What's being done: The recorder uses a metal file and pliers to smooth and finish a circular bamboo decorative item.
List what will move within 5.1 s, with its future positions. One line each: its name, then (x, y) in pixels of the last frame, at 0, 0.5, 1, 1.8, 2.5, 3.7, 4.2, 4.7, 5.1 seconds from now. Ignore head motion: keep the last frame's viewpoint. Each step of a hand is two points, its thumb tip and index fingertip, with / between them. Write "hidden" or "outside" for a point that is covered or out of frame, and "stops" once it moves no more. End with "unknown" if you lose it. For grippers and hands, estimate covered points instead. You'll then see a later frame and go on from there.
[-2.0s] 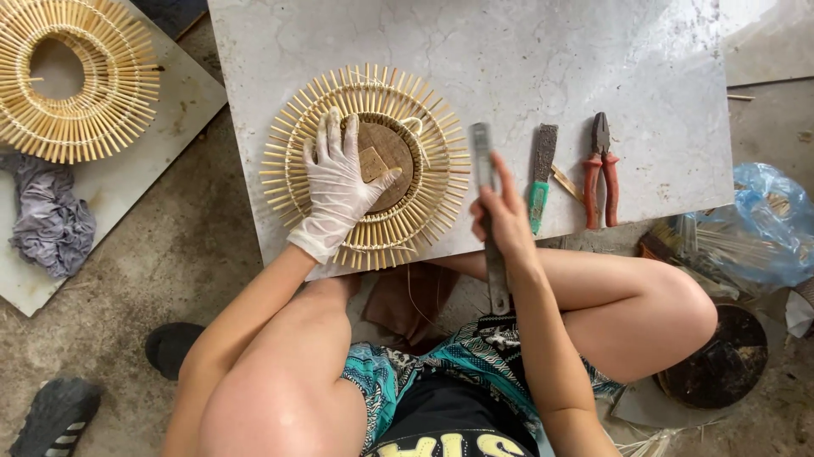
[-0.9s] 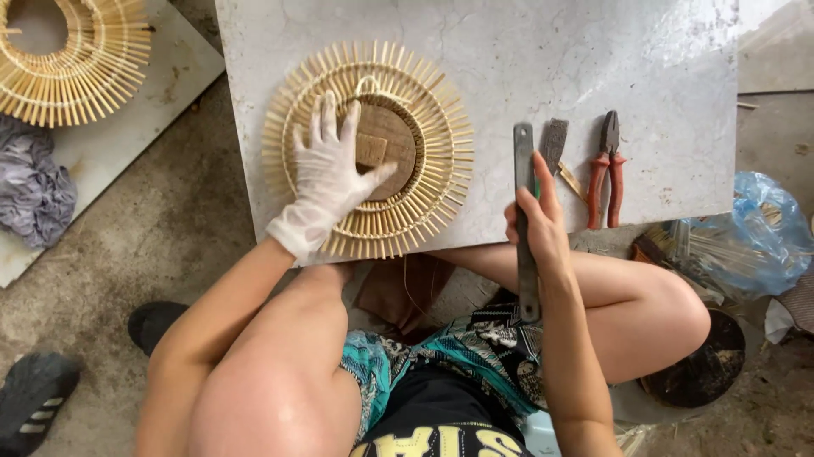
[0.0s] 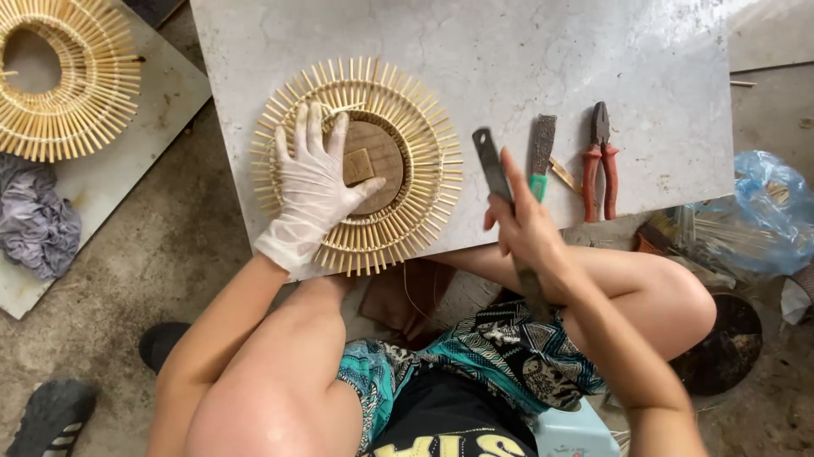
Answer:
circular bamboo spoke frame: (357, 165) (357, 172) (358, 169) (350, 166) (355, 170) (335, 145) (343, 146) (338, 157) (344, 155)
round wooden mold with square knob: (360, 165) (358, 174) (358, 171) (350, 169) (355, 173) (337, 147) (345, 150) (340, 160) (347, 159)
long flat metal file: (511, 222) (487, 241) (491, 223) (559, 185) (588, 177) (471, 167) (459, 170) stops
green-handled putty knife: (539, 170) (539, 170) (539, 170) (539, 170) (542, 149) (527, 128) stops
thin flat bamboo stick: (566, 176) (566, 176) (566, 176) (571, 162) (576, 148) (477, 152) (465, 157) stops
left hand: (385, 176)/(342, 106) (389, 182)/(357, 116) (387, 180)/(354, 116) (314, 131)/(302, 94) (204, 144)/(203, 125) (361, 161)/(303, 109) (377, 164)/(345, 90) (364, 170)/(315, 100) (375, 170)/(338, 99)
right hand: (491, 194)/(501, 146) (475, 200)/(477, 166) (476, 190)/(473, 159) (546, 163)/(547, 159) (572, 156)/(581, 157) (460, 161)/(461, 145) (446, 162)/(445, 145) (450, 169)/(449, 152) (445, 169)/(444, 152)

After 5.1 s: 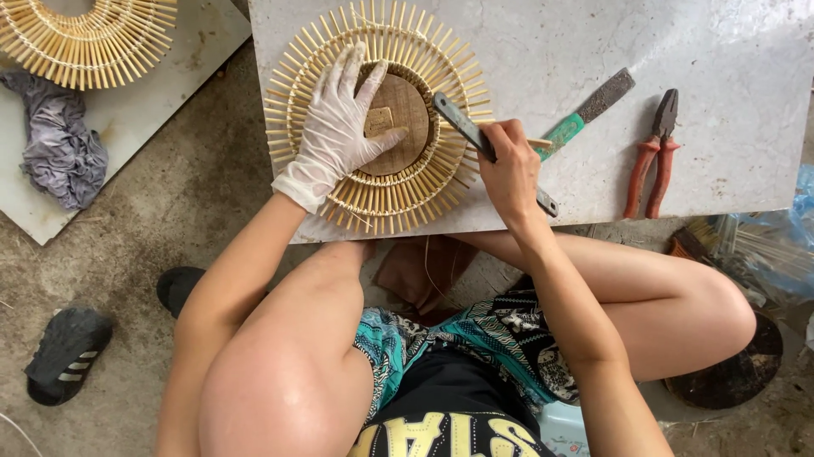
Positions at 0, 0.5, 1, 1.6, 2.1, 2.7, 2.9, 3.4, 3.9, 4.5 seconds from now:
long flat metal file: (495, 154) (485, 165) (489, 147) (481, 170) (497, 144) (489, 140) (503, 200) (518, 197) (499, 192) (493, 130)
thin flat bamboo stick: (506, 140) (494, 150) (491, 136) (488, 154) (503, 138) (493, 132) (495, 206) (517, 186) (492, 189) (499, 118)
left hand: (408, 137)/(378, 58) (402, 142)/(377, 68) (401, 136)/(369, 69) (399, 138)/(375, 63) (402, 128)/(352, 54) (407, 129)/(378, 61) stops
right hand: (481, 144)/(483, 126) (472, 156)/(473, 138) (477, 141)/(479, 126) (467, 160)/(469, 139) (488, 137)/(494, 128) (478, 135)/(484, 126) (500, 149)/(476, 166) (528, 139)/(498, 160) (509, 134)/(484, 163) (486, 121)/(485, 113)

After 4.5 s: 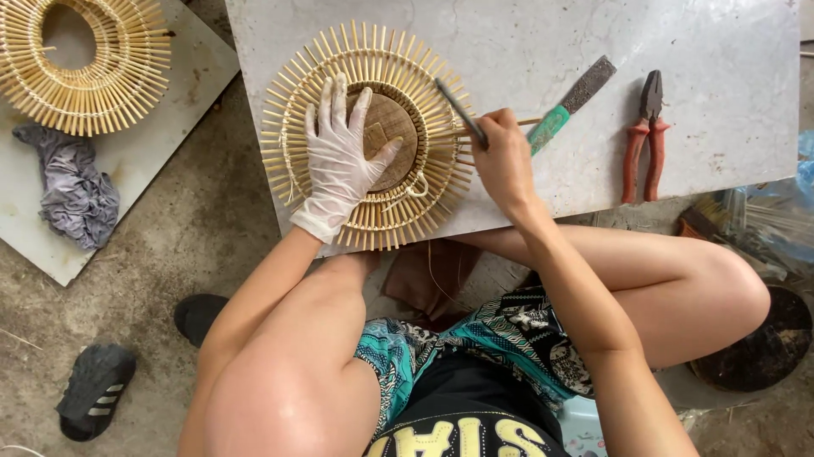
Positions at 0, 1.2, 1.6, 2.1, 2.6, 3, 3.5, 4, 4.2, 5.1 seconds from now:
circular bamboo spoke frame: (368, 136) (366, 137) (363, 132) (369, 134) (367, 132) (371, 133) (368, 137) (385, 152) (385, 166) (373, 122)
round wooden mold with square knob: (371, 140) (373, 141) (369, 133) (374, 137) (371, 132) (376, 134) (376, 136) (388, 153) (386, 163) (382, 145)
long flat metal file: (483, 141) (485, 184) (490, 171) (485, 184) (485, 175) (474, 195) (477, 179) (636, 155) (619, 153) (602, 142)
thin flat bamboo stick: (488, 128) (487, 172) (480, 158) (479, 160) (475, 167) (518, 155) (570, 141) (620, 127) (621, 124) (626, 111)
left hand: (401, 142)/(361, 85) (402, 155)/(384, 88) (402, 137)/(362, 78) (406, 153)/(379, 82) (399, 136)/(344, 72) (407, 160)/(380, 82) (410, 154)/(369, 85) (426, 217)/(409, 189) (419, 213)/(410, 196) (263, 140)/(279, 132)
right hand: (476, 133)/(475, 125) (469, 175)/(474, 161) (475, 165)/(480, 157) (471, 175)/(473, 158) (475, 170)/(482, 163) (463, 192)/(469, 178) (468, 176)/(473, 168) (618, 123)/(620, 118) (611, 126)/(636, 108) (484, 113)/(485, 99)

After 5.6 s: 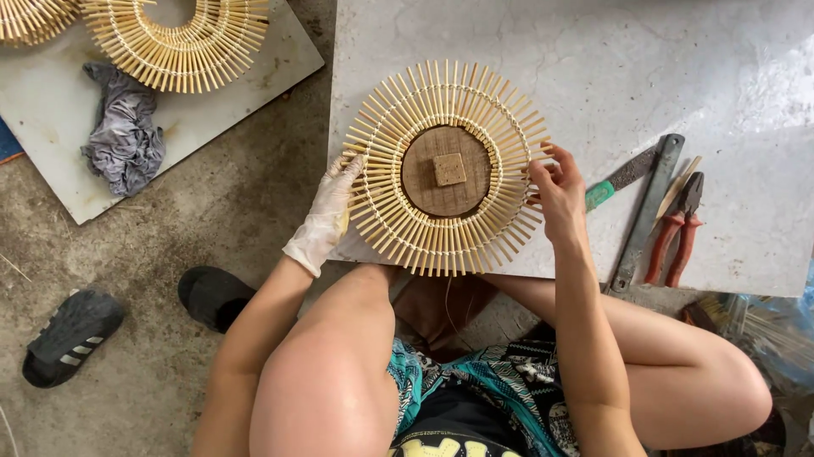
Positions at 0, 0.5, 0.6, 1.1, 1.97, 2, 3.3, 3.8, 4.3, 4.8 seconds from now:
circular bamboo spoke frame: (446, 168) (448, 164) (446, 164) (450, 163) (449, 175) (449, 174) (461, 142) (433, 157) (440, 171) (440, 165)
round wooden mold with square knob: (446, 170) (446, 170) (450, 166) (456, 166) (452, 176) (452, 176) (462, 146) (434, 159) (443, 173) (441, 167)
left hand: (358, 159)/(363, 156) (442, 179)/(413, 113) (468, 195)/(455, 129) (469, 185)/(462, 139) (434, 228)/(430, 139) (437, 225)/(431, 136) (434, 217)/(412, 127) (436, 204)/(411, 113) (433, 219)/(425, 131) (435, 183)/(444, 132)
right hand: (535, 162)/(542, 145) (541, 157)/(541, 147) (540, 157)/(533, 153) (542, 156)/(536, 153) (475, 233)/(500, 167) (472, 232)/(499, 167) (483, 213)/(513, 137) (473, 236)/(488, 179) (481, 232)/(508, 179) (644, 208)/(668, 212)

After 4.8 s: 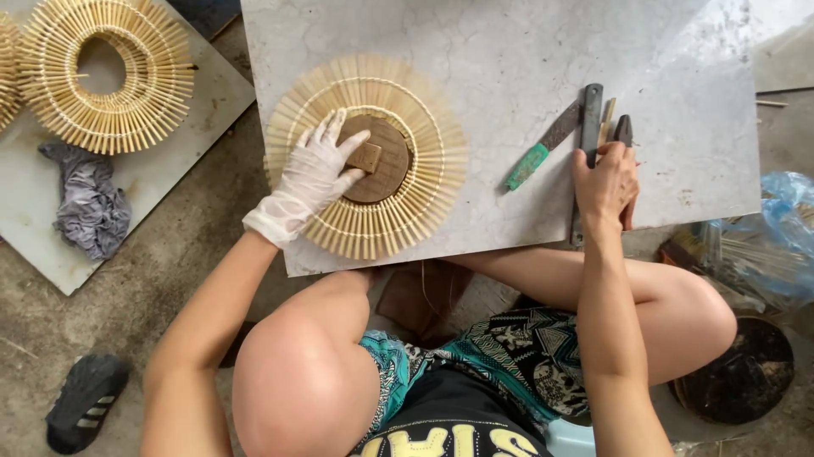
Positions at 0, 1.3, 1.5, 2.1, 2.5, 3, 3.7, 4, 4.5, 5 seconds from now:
long flat metal file: (586, 165) (493, 213) (506, 210) (507, 221) (499, 209) (507, 226) (487, 215) (483, 220) (482, 241) (481, 243)
left hand: (367, 176)/(362, 125) (413, 201)/(386, 107) (407, 204)/(390, 110) (425, 192)/(378, 101) (419, 196)/(385, 101) (407, 204)/(392, 110) (416, 202)/(389, 106) (408, 206)/(394, 109) (421, 188)/(382, 101) (418, 194)/(386, 103)
right hand: (580, 153)/(604, 151) (497, 187)/(491, 173) (497, 192)/(498, 169) (506, 198)/(505, 177) (491, 189)/(488, 167) (503, 202)/(498, 177) (488, 191)/(484, 168) (489, 191)/(486, 168) (489, 214)/(486, 193) (484, 215)/(483, 190)

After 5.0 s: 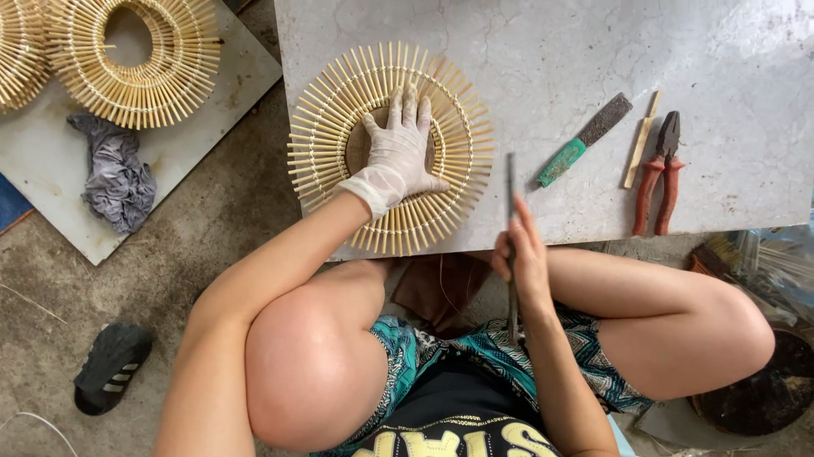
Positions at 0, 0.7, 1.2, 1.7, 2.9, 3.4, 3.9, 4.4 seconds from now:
long flat metal file: (513, 248) (517, 239) (526, 218) (529, 229) (522, 243) (504, 240) (521, 214) (516, 223)
left hand: (448, 191)/(422, 94) (444, 197)/(429, 99) (435, 203)/(434, 105) (436, 195)/(415, 98) (427, 195)/(396, 101) (423, 199)/(397, 103) (416, 203)/(404, 106) (400, 206)/(414, 112)
right hand: (516, 218)/(516, 191) (519, 211)/(520, 188) (521, 192)/(519, 166) (536, 197)/(534, 173) (530, 211)/(528, 186) (507, 210)/(500, 187) (525, 185)/(520, 160) (524, 191)/(519, 167)

